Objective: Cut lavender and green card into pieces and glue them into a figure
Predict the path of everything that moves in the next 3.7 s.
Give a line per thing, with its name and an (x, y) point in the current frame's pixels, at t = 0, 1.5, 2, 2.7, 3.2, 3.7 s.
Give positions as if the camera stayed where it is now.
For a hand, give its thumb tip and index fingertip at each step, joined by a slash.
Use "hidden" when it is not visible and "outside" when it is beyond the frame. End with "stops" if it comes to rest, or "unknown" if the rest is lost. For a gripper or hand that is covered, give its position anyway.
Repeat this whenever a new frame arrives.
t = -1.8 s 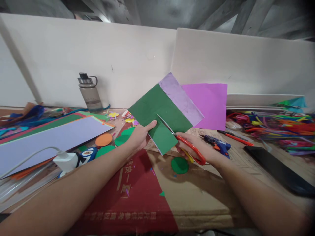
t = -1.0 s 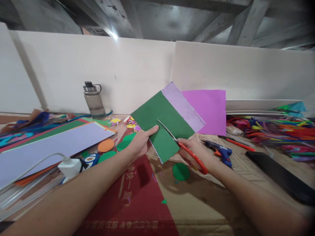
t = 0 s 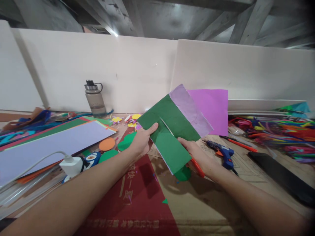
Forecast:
red and yellow handled scissors: (185, 149) (183, 147) (183, 148) (191, 139) (206, 129) (207, 128)
lavender and green card: (175, 125) (181, 141) (183, 141) (184, 139) (184, 139) (191, 139)
long green card strip: hidden hidden hidden (165, 159) (150, 169) (150, 169)
left hand: (160, 124)/(158, 119) (165, 130)/(165, 126) (165, 132)/(164, 130) (165, 136)/(162, 134) (168, 136)/(162, 133) (174, 128)/(168, 126)
right hand: (174, 156)/(171, 152) (176, 154)/(177, 154) (176, 153)/(176, 154) (182, 138)/(187, 142) (198, 123)/(195, 125) (197, 123)/(195, 126)

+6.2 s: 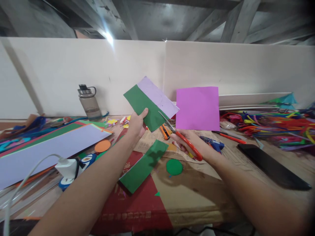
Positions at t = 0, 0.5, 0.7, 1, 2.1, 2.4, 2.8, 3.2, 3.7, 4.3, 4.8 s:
lavender and green card: (150, 103) (151, 104) (156, 107) (156, 107) (159, 113) (158, 115) (160, 116) (161, 116) (158, 114) (158, 113) (164, 115)
left hand: (149, 108)/(146, 104) (150, 109)/(147, 105) (155, 112)/(152, 106) (155, 112)/(152, 107) (154, 114)/(153, 111) (156, 116)/(153, 113) (157, 118)/(154, 115) (159, 119)/(156, 116) (153, 114)/(152, 111) (156, 115)/(154, 113) (161, 117)/(160, 116)
right hand: (170, 136)/(176, 142) (169, 138)/(172, 143) (169, 136)/(171, 140) (169, 136)/(173, 142) (167, 139)/(172, 144) (166, 140)/(174, 147) (170, 140)/(173, 146) (182, 143)/(179, 144) (176, 142)/(175, 143) (174, 142)/(176, 145) (176, 142)/(176, 143)

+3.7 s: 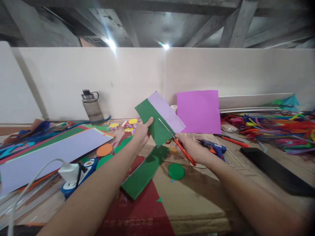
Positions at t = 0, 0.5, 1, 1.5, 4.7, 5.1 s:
lavender and green card: (159, 118) (160, 118) (166, 119) (165, 118) (182, 127) (155, 97)
left hand: (154, 117)/(153, 115) (157, 119)/(155, 117) (162, 121)/(161, 120) (163, 119)/(161, 118) (161, 116)/(158, 116) (144, 110)/(140, 108)

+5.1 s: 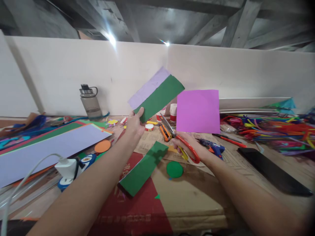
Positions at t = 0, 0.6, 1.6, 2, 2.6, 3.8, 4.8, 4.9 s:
lavender and green card: (156, 94) (167, 103) (170, 109) (166, 112) (166, 114) (168, 113) (171, 117) (171, 118)
left hand: (144, 107)/(140, 105) (157, 113)/(150, 106) (162, 118)/(155, 108) (156, 114)/(155, 113) (161, 117)/(158, 110) (161, 114)/(160, 113) (164, 117)/(162, 115) (164, 118)/(162, 115)

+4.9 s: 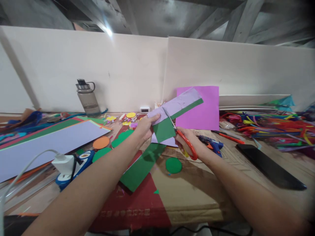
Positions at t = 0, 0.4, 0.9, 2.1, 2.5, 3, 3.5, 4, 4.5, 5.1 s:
lavender and green card: (170, 114) (170, 114) (171, 120) (159, 111) (160, 111) (160, 112) (158, 113) (160, 116) (160, 117) (157, 126)
left hand: (163, 114)/(161, 111) (164, 115)/(162, 112) (168, 121)/(166, 118) (158, 114)/(154, 108) (160, 115)/(156, 109) (159, 115)/(155, 111) (161, 113)/(157, 111) (163, 114)/(160, 112) (165, 116)/(161, 114) (162, 123)/(161, 121)
right hand: (173, 137)/(176, 139) (174, 139)/(176, 140) (175, 137)/(176, 138) (170, 133)/(175, 139) (170, 132)/(175, 138) (171, 133)/(176, 140) (168, 135)/(174, 141) (169, 134)/(175, 140) (170, 135)/(174, 139) (166, 136)/(174, 144)

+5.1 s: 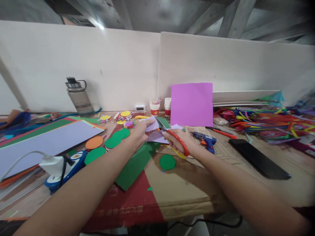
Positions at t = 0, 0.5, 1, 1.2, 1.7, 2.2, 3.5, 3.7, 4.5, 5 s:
red and yellow handled scissors: (174, 137) (180, 132) (180, 132) (180, 134) (180, 134) (180, 134) (187, 121) (188, 120) (190, 119) (194, 117)
lavender and green card: (151, 124) (145, 121) (147, 126) (145, 123) (140, 151) (140, 157) stops
green rectangle card with lavender back: (157, 138) (157, 138) (157, 138) (157, 138) (157, 138) (162, 139) (164, 118) (164, 117) (156, 120) (146, 156)
left hand: (156, 121)/(155, 119) (150, 121)/(150, 117) (153, 124)/(153, 122) (150, 121)/(149, 120) (141, 154)/(146, 148) (155, 148)/(155, 133) (149, 126)/(152, 112) (147, 117)/(149, 108) (154, 120)/(150, 118) (147, 139)/(148, 141)
right hand: (160, 134)/(167, 142) (168, 126)/(172, 133) (169, 128)/(173, 134) (167, 134)/(174, 138) (168, 133)/(177, 138) (169, 133)/(176, 136) (175, 118)/(180, 121) (175, 118)/(181, 121) (181, 114)/(182, 116) (184, 113)/(186, 115)

